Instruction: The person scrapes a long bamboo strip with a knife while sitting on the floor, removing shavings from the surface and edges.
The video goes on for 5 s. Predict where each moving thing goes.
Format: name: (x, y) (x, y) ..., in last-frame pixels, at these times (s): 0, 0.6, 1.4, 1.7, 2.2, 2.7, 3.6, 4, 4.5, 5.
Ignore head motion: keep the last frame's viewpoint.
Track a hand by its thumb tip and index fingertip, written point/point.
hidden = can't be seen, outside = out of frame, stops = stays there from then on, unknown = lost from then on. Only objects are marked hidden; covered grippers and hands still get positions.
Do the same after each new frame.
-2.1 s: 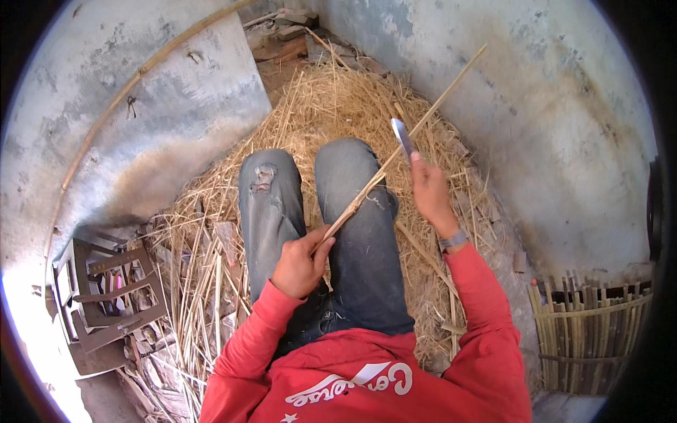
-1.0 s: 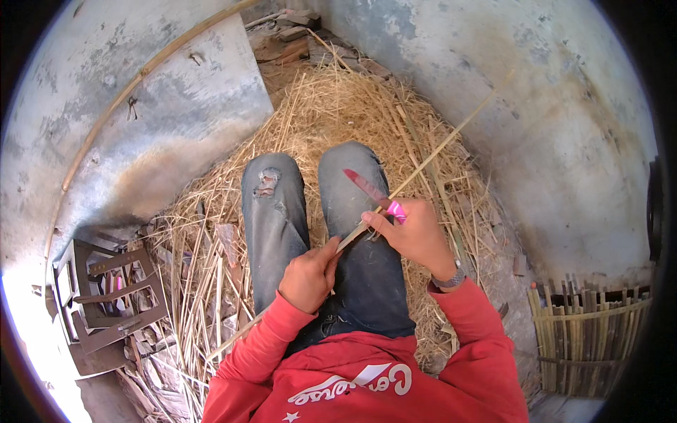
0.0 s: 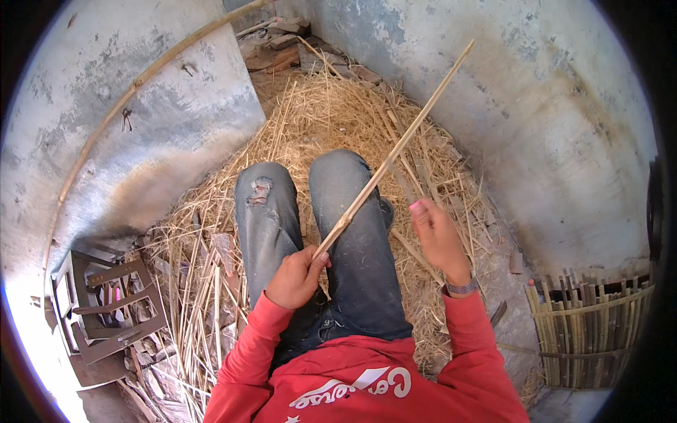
long bamboo strip: (369, 188) (354, 200) (356, 198) (342, 204) (357, 205) (351, 215) (342, 204) (334, 230) (345, 216) (345, 219)
pink-handled knife: (408, 192) (390, 181) (365, 211) (404, 144) (382, 202) (441, 133) (409, 135) (431, 126) (458, 117) (398, 162)
left hand: (324, 254)/(325, 264) (298, 289)/(291, 299) (284, 299)/(277, 302) (270, 313)/(266, 316) (276, 310)/(275, 313) (258, 330)/(253, 332) (261, 329)/(256, 345) (224, 349)/(221, 357) (238, 336)/(232, 345) (241, 325)/(236, 327)
right hand: (415, 203)/(410, 223) (384, 186)/(397, 206) (362, 220)/(387, 228) (410, 153)/(418, 163) (378, 209)/(392, 219) (437, 129)/(445, 144) (408, 140)/(421, 157) (490, 113)/(495, 122) (455, 116)/(455, 134) (408, 168)/(406, 177)

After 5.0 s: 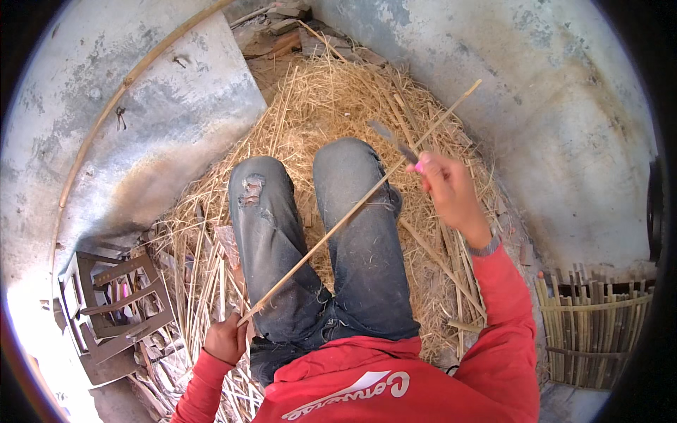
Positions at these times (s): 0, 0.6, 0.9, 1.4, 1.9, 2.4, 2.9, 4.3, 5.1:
long bamboo strip: (351, 211) (352, 205) (358, 208) (353, 211) (351, 207) (350, 201) (352, 200) (358, 193) (359, 200)
pink-handled knife: (407, 153) (372, 196) (466, 121) (384, 197) (413, 144) (495, 80) (461, 91) (353, 194) (319, 247)
left hand: (244, 324)/(240, 325) (262, 315)/(254, 319) (261, 319)/(253, 323) (269, 324)/(262, 329) (260, 322)/(253, 327) (250, 326)/(246, 331) (248, 320)/(245, 322) (285, 301)/(279, 310) (288, 309)/(283, 319)
right hand: (417, 161)/(415, 170) (377, 204)/(398, 204) (471, 127)/(482, 137) (385, 207)/(402, 207) (420, 148)/(433, 148) (500, 92)/(499, 96) (471, 99)/(463, 78) (374, 210)/(363, 199) (350, 260)/(325, 248)

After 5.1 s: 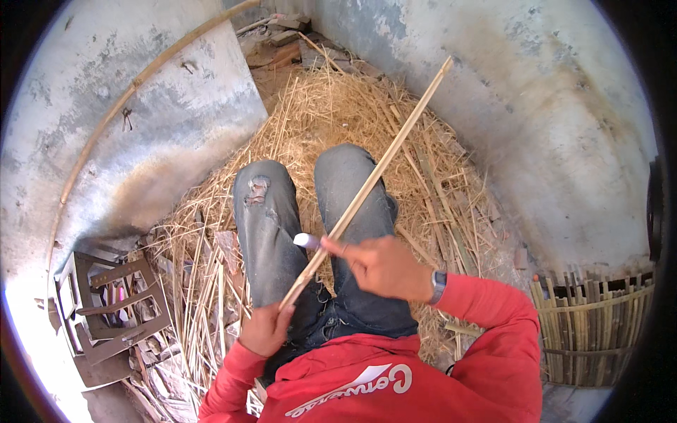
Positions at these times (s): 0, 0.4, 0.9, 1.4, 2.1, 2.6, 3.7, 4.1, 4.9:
long bamboo strip: (357, 203) (364, 197) (366, 195) (364, 198) (364, 198) (370, 199) (380, 202) (380, 204) (375, 209)
pink-handled knife: (320, 245) (412, 135) (397, 161) (377, 174) (343, 255) (352, 233) (339, 241) (343, 243) (390, 184)
left hand: (289, 308)/(284, 318) (301, 295)/(295, 302) (306, 290)/(298, 291) (304, 296)/(299, 292) (311, 291)/(304, 288) (311, 293)/(306, 288) (323, 282)/(316, 280) (324, 282)/(318, 280) (333, 268)/(329, 278)
right hand: (350, 257)/(326, 245) (419, 148)/(412, 126) (406, 185)/(395, 163) (401, 205)/(387, 190) (361, 261)/(345, 243) (337, 256)/(353, 243) (337, 251)/(372, 245) (345, 256)/(361, 252) (392, 192)/(381, 208)

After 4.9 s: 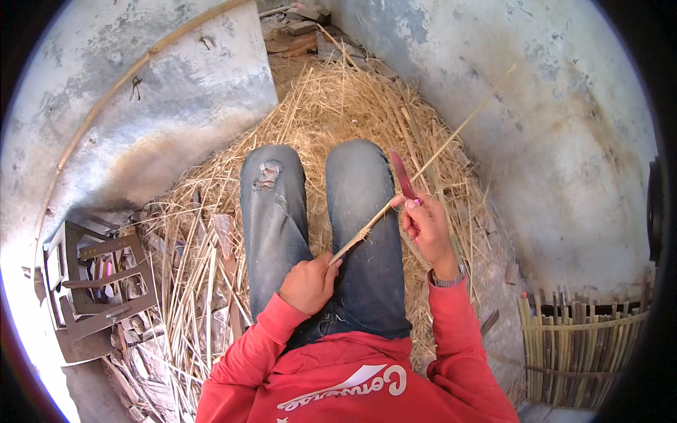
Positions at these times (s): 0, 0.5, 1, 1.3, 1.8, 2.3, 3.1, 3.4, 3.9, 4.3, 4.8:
long bamboo strip: (387, 207) (390, 203) (389, 202) (379, 207) (379, 201) (374, 218) (374, 214) (365, 233) (393, 201) (382, 214) (384, 226)
pink-handled knife: (406, 185) (383, 228) (370, 247) (400, 204) (356, 254) (483, 142) (427, 173) (507, 143) (391, 218) (451, 167) (459, 151)
left hand: (337, 263)/(331, 272) (335, 268)/(329, 280) (333, 271)/(326, 277) (319, 284)/(310, 289) (306, 289)/(298, 297) (276, 315)/(267, 322) (286, 313)/(278, 326) (247, 334)/(239, 342) (323, 284)/(316, 291) (295, 308)/(286, 322) (267, 325)/(257, 343)
right hand: (408, 193)/(394, 208) (388, 248)/(389, 231) (372, 259)/(394, 263) (402, 217)/(417, 231) (367, 259)/(390, 258) (482, 150)/(488, 167) (431, 181)/(443, 195) (508, 145)/(510, 163) (392, 231)/(407, 238) (452, 169)/(455, 188) (441, 154)/(459, 179)

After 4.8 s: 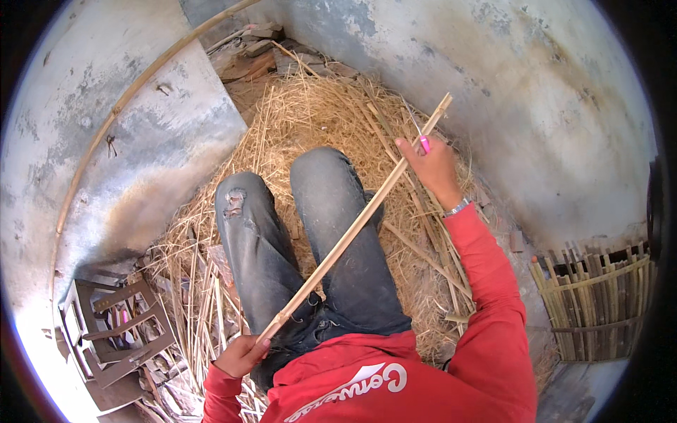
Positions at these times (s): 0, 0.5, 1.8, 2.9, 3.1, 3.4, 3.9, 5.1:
long bamboo strip: (357, 226) (357, 229) (367, 219) (389, 213) (360, 202) (344, 201) stops
pink-handled knife: (420, 134) (429, 148) (379, 191) (378, 242) (419, 183) (419, 125) (415, 135) (372, 166)
left hand: (268, 341)/(263, 359) (267, 343)/(263, 363) (283, 326)/(279, 350) (317, 301)/(307, 328) (281, 310)/(275, 335) (263, 314)/(256, 339) stops
right hand: (401, 142)/(426, 162) (425, 151)/(426, 149) (390, 206)/(383, 182) (386, 252)/(379, 229) (423, 195)/(422, 171) (425, 138)/(425, 115) (420, 147)/(418, 127) (385, 174)/(373, 158)

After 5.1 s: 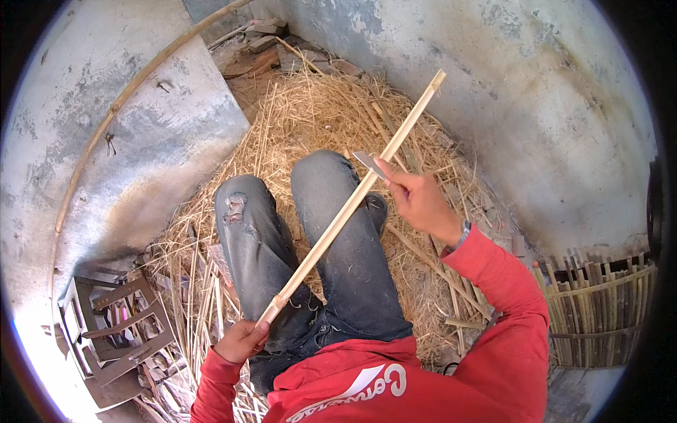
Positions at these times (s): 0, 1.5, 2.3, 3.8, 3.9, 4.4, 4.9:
long bamboo strip: (348, 209) (352, 210) (351, 205) (376, 206) (376, 207) (367, 204) (352, 183)
pink-handled knife: (377, 170) (351, 240) (324, 315) (426, 194) (423, 180) (361, 227) (380, 195)
left hand: (265, 321)/(258, 346) (285, 316)/(280, 340) (295, 304)/(291, 333) (327, 274)/(317, 302) (320, 277)/(312, 304) (313, 277)/(304, 304) (307, 266)/(303, 294)
right hand: (390, 179)/(378, 162) (365, 253)/(353, 234) (345, 317)/(326, 309) (413, 203)/(405, 192) (422, 193)/(417, 174) (364, 235)/(352, 215) (391, 209)/(385, 186)

